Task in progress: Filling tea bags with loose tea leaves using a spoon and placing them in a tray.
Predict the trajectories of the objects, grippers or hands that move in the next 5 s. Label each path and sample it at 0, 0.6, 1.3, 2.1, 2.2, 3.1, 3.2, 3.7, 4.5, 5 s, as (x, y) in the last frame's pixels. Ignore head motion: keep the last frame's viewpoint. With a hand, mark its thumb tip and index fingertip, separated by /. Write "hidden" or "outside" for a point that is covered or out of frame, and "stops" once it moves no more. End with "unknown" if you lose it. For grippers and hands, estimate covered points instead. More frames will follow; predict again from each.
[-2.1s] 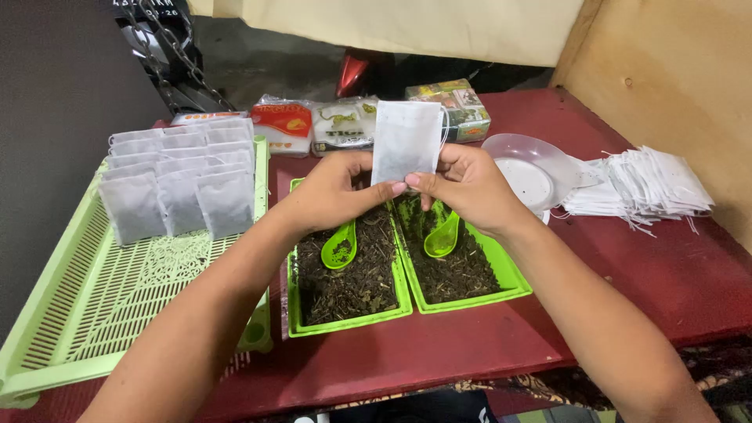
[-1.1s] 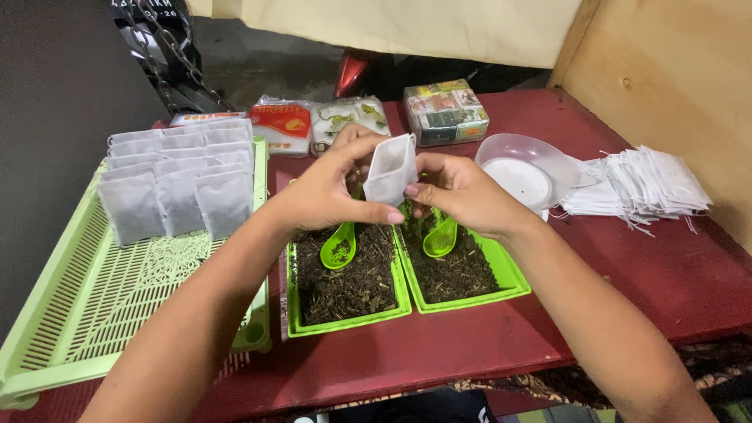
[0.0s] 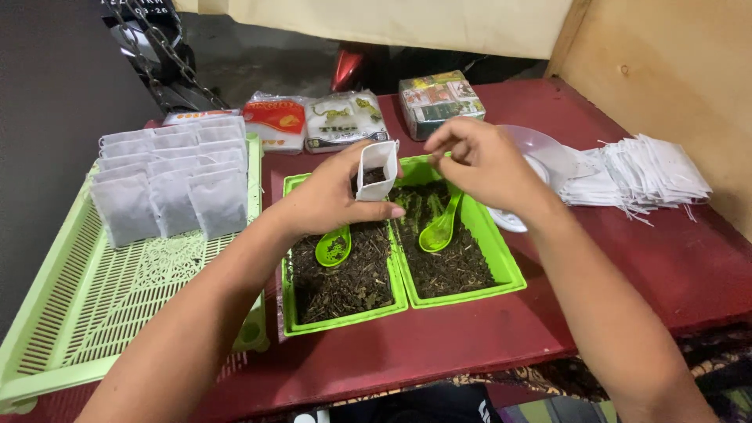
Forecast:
green plastic spoon: (444, 223) (442, 216) (415, 173) (408, 179) (410, 179) (429, 182) (437, 180) (427, 184) (443, 230) (455, 170)
left hand: (397, 215)/(400, 162) (390, 213)/(395, 165) (389, 209)/(390, 168) (388, 209)/(389, 172) (389, 209)/(390, 172) (388, 210)/(388, 173) (389, 209)/(389, 175) (389, 210)/(389, 175) (389, 210)/(389, 177) (385, 215)/(382, 189)
right hand: (447, 168)/(432, 152) (460, 202)/(467, 188) (425, 179)/(428, 169) (435, 196)/(417, 161) (436, 201)/(415, 161) (447, 190)/(434, 164) (452, 192)/(445, 160) (442, 188)/(434, 162) (451, 222)/(444, 226) (456, 151)/(456, 150)

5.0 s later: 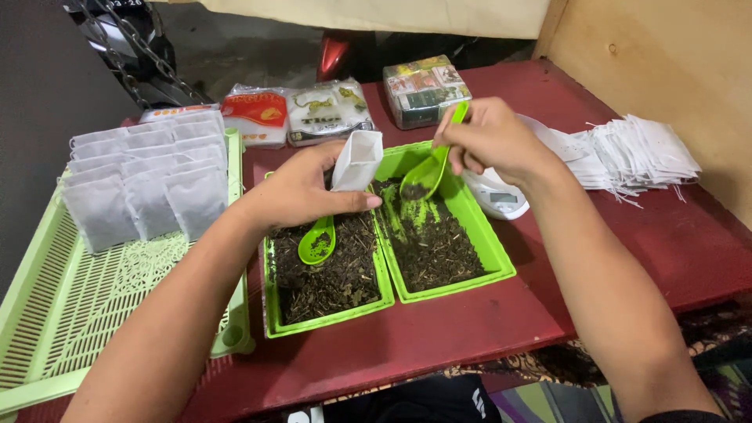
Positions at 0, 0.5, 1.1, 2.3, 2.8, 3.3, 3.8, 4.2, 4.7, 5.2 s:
white drawstring tea bag: (357, 162) (364, 179) (358, 177) (351, 180) (348, 182) (348, 181) (351, 177) (350, 173) (335, 154) (327, 155)
green plastic spoon: (436, 159) (453, 110) (446, 126) (429, 120) (415, 122) (404, 121) (400, 111) (428, 99) (412, 204) (403, 197)
left hand: (367, 209)/(363, 182) (374, 214)/(350, 213) (367, 211)/(345, 203) (370, 200)/(349, 208) (370, 197)/(348, 212) (369, 193)/(358, 205) (368, 194)/(364, 200) (369, 195)/(364, 195) (347, 186)/(342, 161) (334, 181)/(326, 158)
right hand: (438, 139)/(439, 137) (476, 86)/(473, 94) (460, 106)/(458, 109) (442, 98)/(444, 105) (430, 108)/(429, 111) (425, 114)/(418, 106) (435, 107)/(419, 97) (462, 84)/(443, 88) (406, 180)/(401, 185) (409, 170)/(409, 170)

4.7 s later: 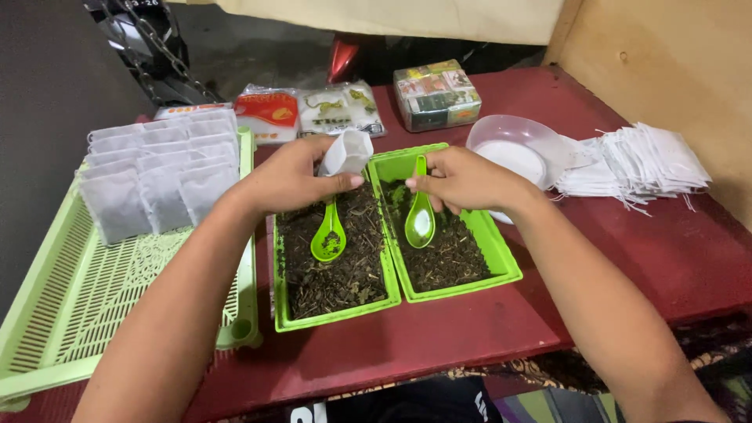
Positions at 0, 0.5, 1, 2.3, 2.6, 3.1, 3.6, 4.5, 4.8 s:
white drawstring tea bag: (345, 156) (338, 157) (326, 147) (366, 165) (391, 183) (383, 179) (378, 173) (388, 168) (391, 167)
green plastic spoon: (421, 206) (411, 199) (429, 175) (412, 199) stops
left hand: (357, 187)/(352, 163) (344, 183)/(337, 160) (329, 173)/(321, 152) (371, 189)/(376, 156) (375, 180)/(377, 152) (368, 164)/(366, 163) (366, 157)/(362, 158) (357, 155)/(356, 154) (361, 150)/(356, 152)
right hand: (415, 183)/(410, 188) (417, 173)/(417, 173) (439, 149)/(437, 142) (403, 175)/(381, 166) (398, 164)/(392, 164) (399, 165)/(394, 167) (409, 163)/(409, 160) (420, 141)/(397, 129) (421, 142)/(416, 111)

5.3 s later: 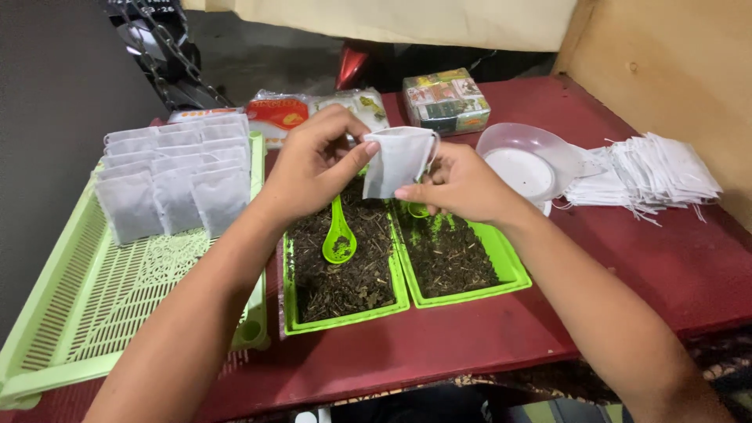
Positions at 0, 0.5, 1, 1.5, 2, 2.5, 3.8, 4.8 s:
white drawstring tea bag: (397, 162) (402, 151) (385, 132) (388, 137) (389, 140) (396, 140) (397, 171) (405, 166)
left hand: (374, 145)/(368, 147) (391, 192)/(373, 187) (385, 170)/(375, 167) (391, 170)/(377, 166) (392, 175)/(387, 172) (389, 181)/(378, 175) (379, 157)/(370, 164) (386, 147)/(383, 146)
right hand: (401, 193)/(396, 165) (406, 186)/(400, 166) (406, 174)/(403, 170) (397, 185)/(400, 168) (402, 177)/(404, 166) (402, 167)/(406, 163) (421, 148)/(423, 154) (433, 143)/(431, 129)

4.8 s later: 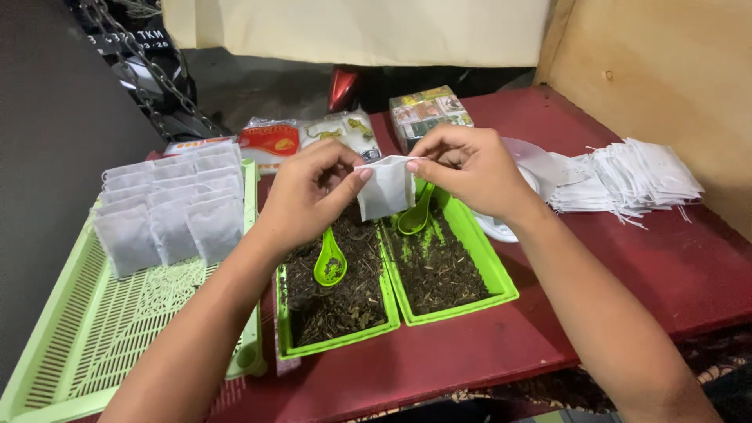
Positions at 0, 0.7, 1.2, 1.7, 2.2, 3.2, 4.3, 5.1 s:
white drawstring tea bag: (385, 188) (426, 160) (493, 139) (508, 144) (504, 146) (500, 145) stops
left hand: (365, 172)/(363, 172) (405, 143)/(404, 142) (481, 115)/(479, 114) (500, 121)/(498, 120) (486, 125)/(491, 125) (483, 132)/(484, 122) (482, 134)/(476, 135) (475, 134)/(476, 136)
right hand: (411, 165)/(408, 152) (454, 135)/(449, 126) (523, 117)/(521, 109) (534, 123)/(531, 118) (521, 128)/(529, 124) (517, 137)/(524, 112) (527, 139)/(523, 111) (538, 122)/(533, 111)

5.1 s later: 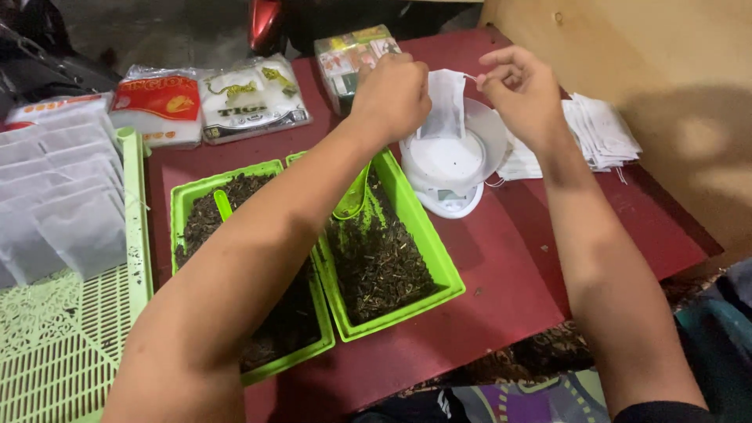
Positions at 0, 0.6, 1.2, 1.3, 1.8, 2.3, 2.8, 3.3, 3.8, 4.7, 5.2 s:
left hand: (416, 92)/(418, 94) (454, 166)/(454, 154) (444, 217)/(439, 218) (442, 222)/(437, 220) (444, 222)/(436, 222) (442, 222)/(436, 219) (443, 222)/(436, 219) (442, 221)/(436, 219) (442, 219)/(436, 215) (442, 212)/(434, 211) (439, 203)/(432, 202)
right hand: (487, 77)/(481, 62) (472, 182)/(467, 182) (478, 214)/(472, 219) (478, 213)/(471, 219) (468, 220)/(466, 229) (467, 215)/(467, 230) (470, 220)/(477, 223) (466, 224)/(487, 230) (489, 198)/(484, 208) (497, 188)/(494, 190) (499, 183)/(496, 185)

